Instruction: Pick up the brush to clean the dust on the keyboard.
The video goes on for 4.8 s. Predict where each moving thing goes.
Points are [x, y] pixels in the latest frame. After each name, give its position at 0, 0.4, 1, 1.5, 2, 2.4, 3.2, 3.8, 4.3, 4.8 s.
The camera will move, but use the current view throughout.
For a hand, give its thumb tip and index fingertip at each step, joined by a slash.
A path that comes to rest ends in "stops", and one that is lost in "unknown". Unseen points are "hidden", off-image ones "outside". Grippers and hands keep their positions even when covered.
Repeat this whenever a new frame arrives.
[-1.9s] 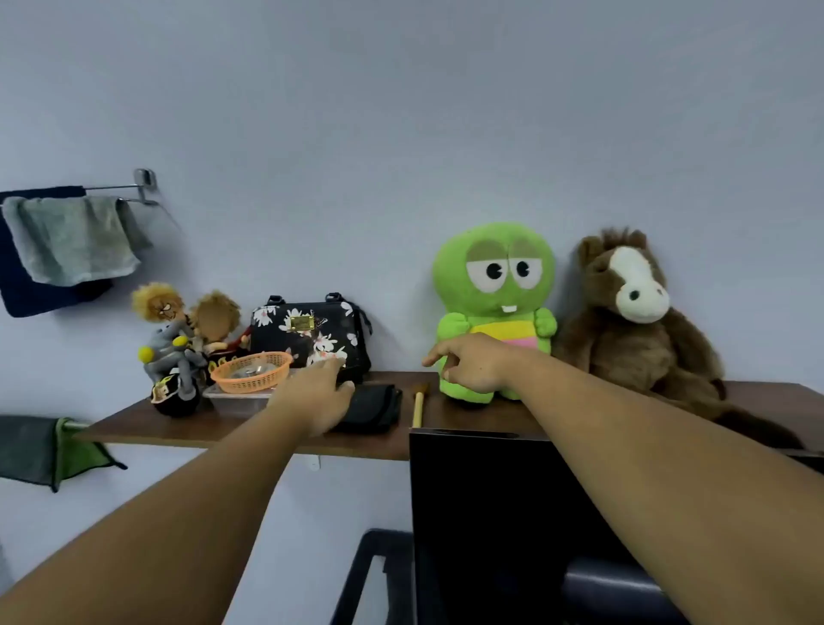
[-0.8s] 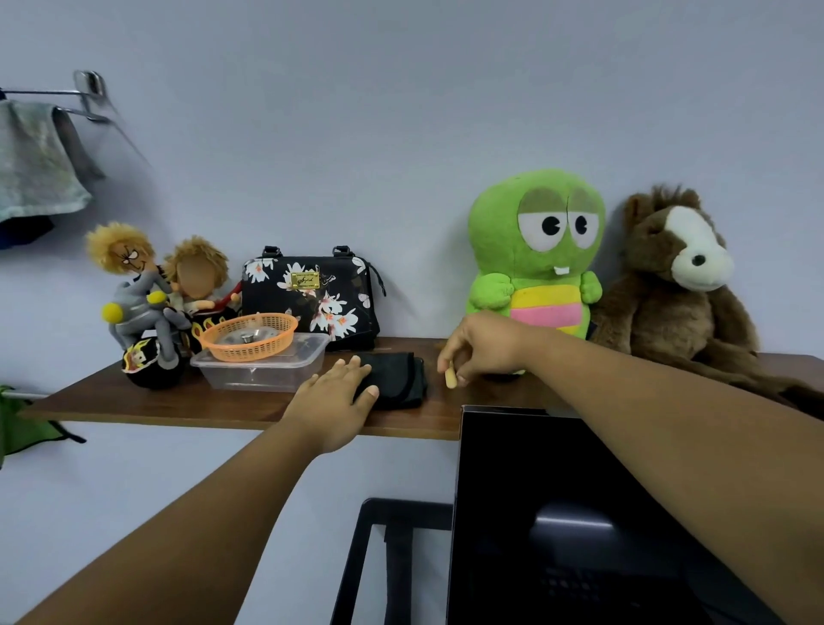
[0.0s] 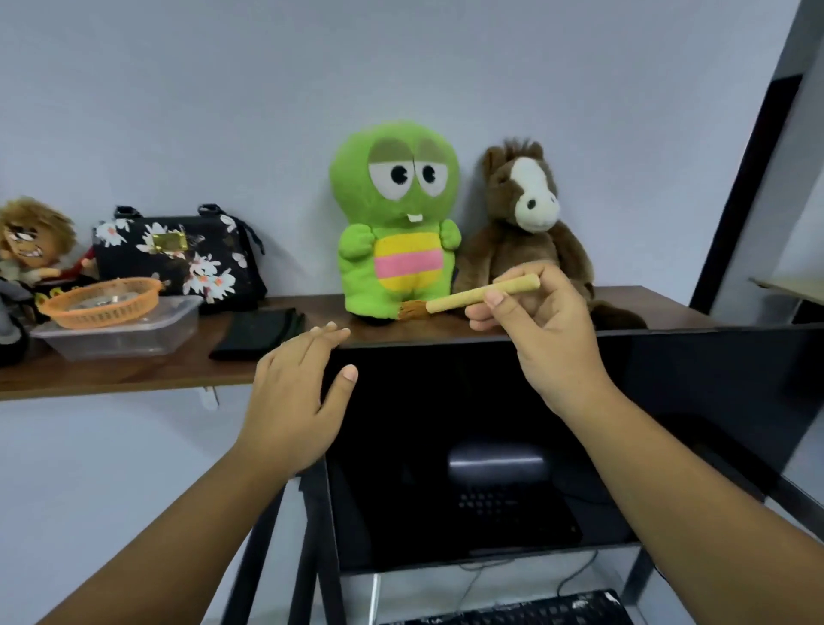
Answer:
small wooden-handled brush: [470, 296] [528, 458] [495, 614] outside outside outside [532, 623] [566, 616] [600, 620] outside
left hand: [349, 366]/[349, 333] [387, 477]/[378, 431] outside outside outside outside outside outside outside outside
right hand: [491, 292]/[498, 289] [557, 452]/[565, 459] [511, 600]/[522, 615] outside outside outside outside/[532, 624] outside/[566, 612] outside/[601, 618] outside

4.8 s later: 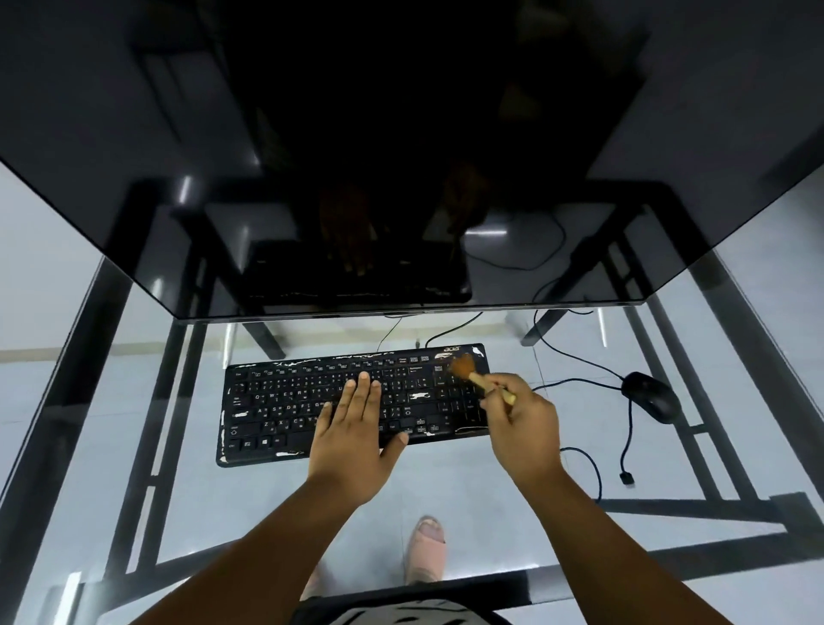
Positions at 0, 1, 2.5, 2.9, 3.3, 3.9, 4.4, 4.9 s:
small wooden-handled brush: [482, 383] [424, 392] [280, 406] [254, 447] [250, 455] [322, 438] [362, 418] [395, 444]
left hand: [403, 430]/[372, 376] [370, 432]/[336, 381] [242, 497]/[199, 420] [241, 498]/[199, 422] [241, 498]/[198, 421] [256, 486]/[208, 411] [301, 487]/[266, 411] [340, 476]/[303, 405]
right hand: [495, 388]/[484, 380] [439, 395]/[426, 382] [281, 409]/[285, 414] [262, 446]/[266, 451] [259, 454]/[261, 458] [326, 439]/[328, 445] [365, 420]/[369, 424] [404, 447]/[406, 449]

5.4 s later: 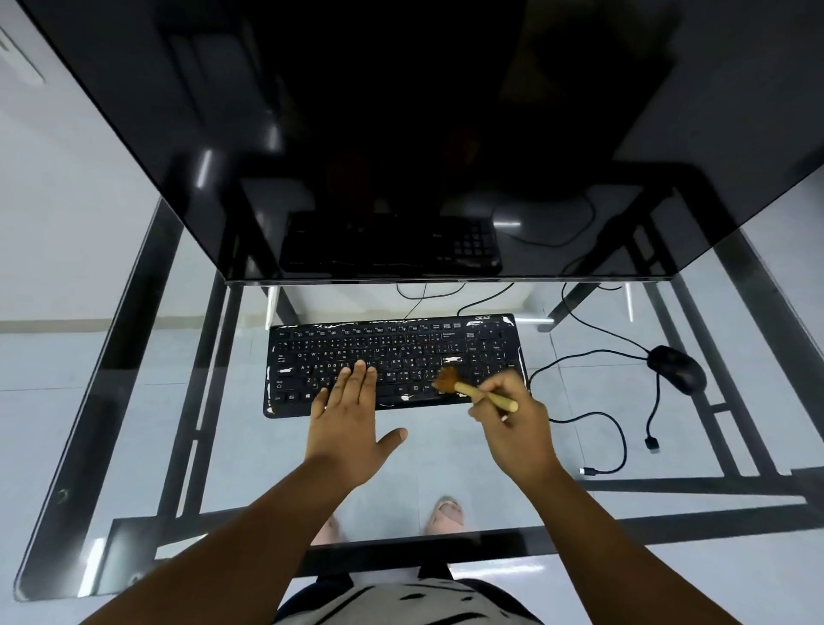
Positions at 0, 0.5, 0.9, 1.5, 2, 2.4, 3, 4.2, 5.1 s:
small wooden-handled brush: [475, 393] [527, 372] [546, 348] [555, 347] [546, 344] [527, 378] [497, 380] [313, 397] [356, 418]
left hand: [405, 419]/[367, 360] [440, 412]/[402, 351] [447, 404]/[406, 346] [453, 402]/[413, 343] [443, 403]/[405, 343] [444, 408]/[405, 346] [413, 413]/[372, 351] [307, 442]/[247, 376] [260, 407]/[238, 370]
right hand: [482, 396]/[487, 397] [527, 377]/[532, 378] [536, 356]/[538, 358] [545, 358]/[547, 360] [538, 354]/[540, 355] [524, 387]/[528, 387] [499, 389]/[500, 387] [342, 404]/[345, 403] [394, 433]/[382, 412]

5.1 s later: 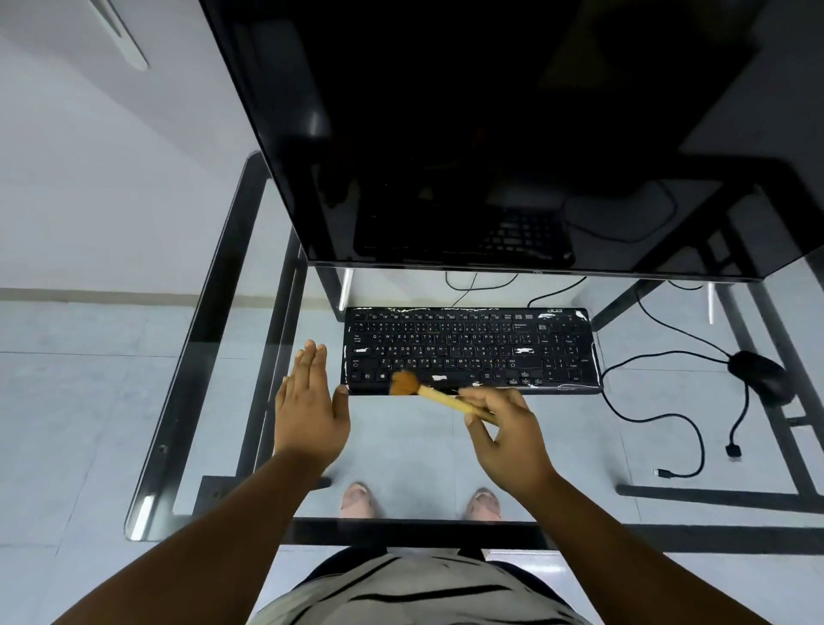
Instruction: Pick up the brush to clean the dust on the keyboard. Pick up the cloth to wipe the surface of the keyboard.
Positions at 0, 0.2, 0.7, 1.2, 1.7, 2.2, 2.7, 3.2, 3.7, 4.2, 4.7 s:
small wooden-handled brush: [444, 399] [437, 426] [429, 444] stops
black cloth: hidden hidden hidden outside outside outside outside outside hidden [521, 17] [502, 264]
left hand: [342, 383]/[319, 347] [343, 388]/[328, 350] [354, 380]/[337, 341] [254, 220]/[222, 153] outside outside outside outside unknown
right hand: [470, 418]/[460, 396] [462, 438]/[445, 420] [449, 441]/[438, 419] [391, 220]/[392, 165] outside outside outside outside unknown

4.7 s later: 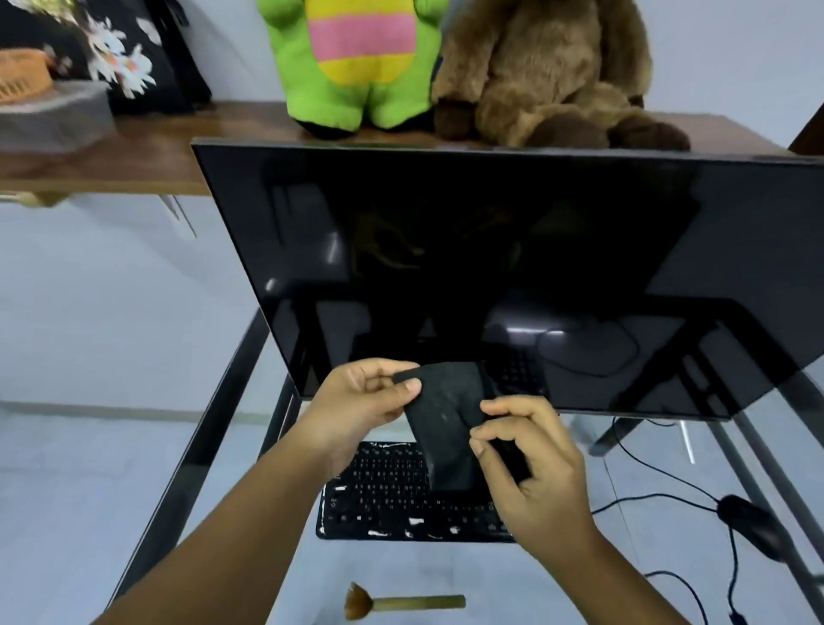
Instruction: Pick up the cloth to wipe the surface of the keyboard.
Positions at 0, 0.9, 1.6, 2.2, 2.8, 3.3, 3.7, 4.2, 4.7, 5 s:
black cloth: [451, 423] [409, 423] [373, 425] [391, 453] [361, 450] [360, 442] [355, 442] [365, 440] [356, 481] [339, 487]
left hand: [419, 389]/[425, 374] [401, 403]/[405, 380] [359, 410]/[362, 383] [305, 488]/[306, 446] [330, 512]/[330, 462] [334, 507]/[334, 462] [334, 506]/[335, 462] [333, 520]/[321, 449] [307, 541]/[329, 439] [305, 540]/[328, 439]
right hand: [480, 436]/[474, 432] [414, 453]/[436, 386] [352, 450]/[397, 391] [386, 471]/[400, 430] [369, 468]/[358, 439] [373, 453]/[356, 434] [371, 450]/[352, 436] [380, 458]/[361, 434] [371, 500]/[336, 487] [355, 500]/[323, 489]

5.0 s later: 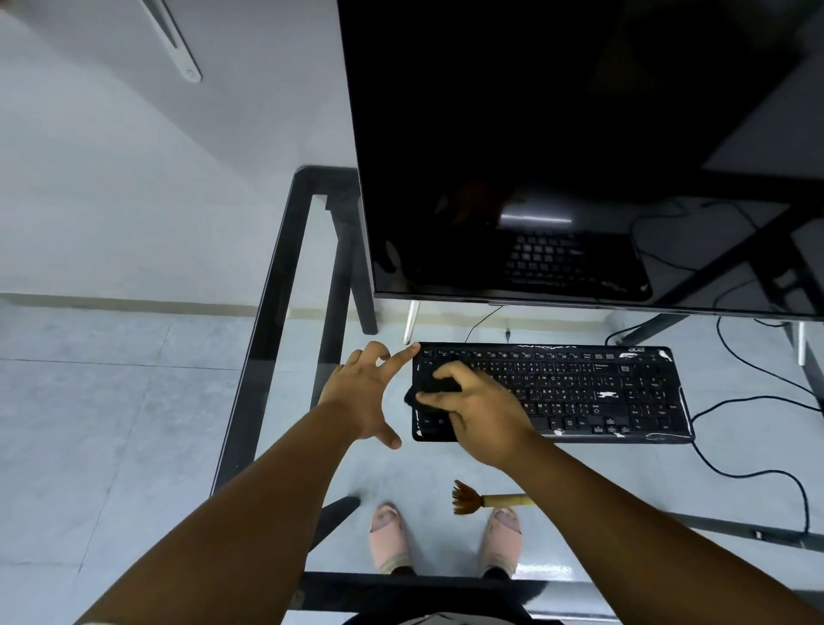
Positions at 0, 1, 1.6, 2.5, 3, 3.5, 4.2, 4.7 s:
black cloth: [431, 390] [431, 422] [437, 426] [449, 395] [510, 412] [477, 438] [554, 432] [541, 433]
left hand: [402, 442]/[415, 341] [400, 439]/[409, 338] [401, 440]/[410, 338] [397, 440]/[413, 344] [403, 437]/[409, 356] [416, 427]/[418, 375] [415, 426]/[418, 375] [430, 427]/[424, 378]
right hand: [455, 405]/[418, 394] [458, 434]/[414, 423] [468, 441]/[422, 442] [468, 410]/[435, 386] [527, 418]/[505, 394] [496, 457]/[466, 445] [568, 443]/[544, 423] [537, 441]/[535, 422]

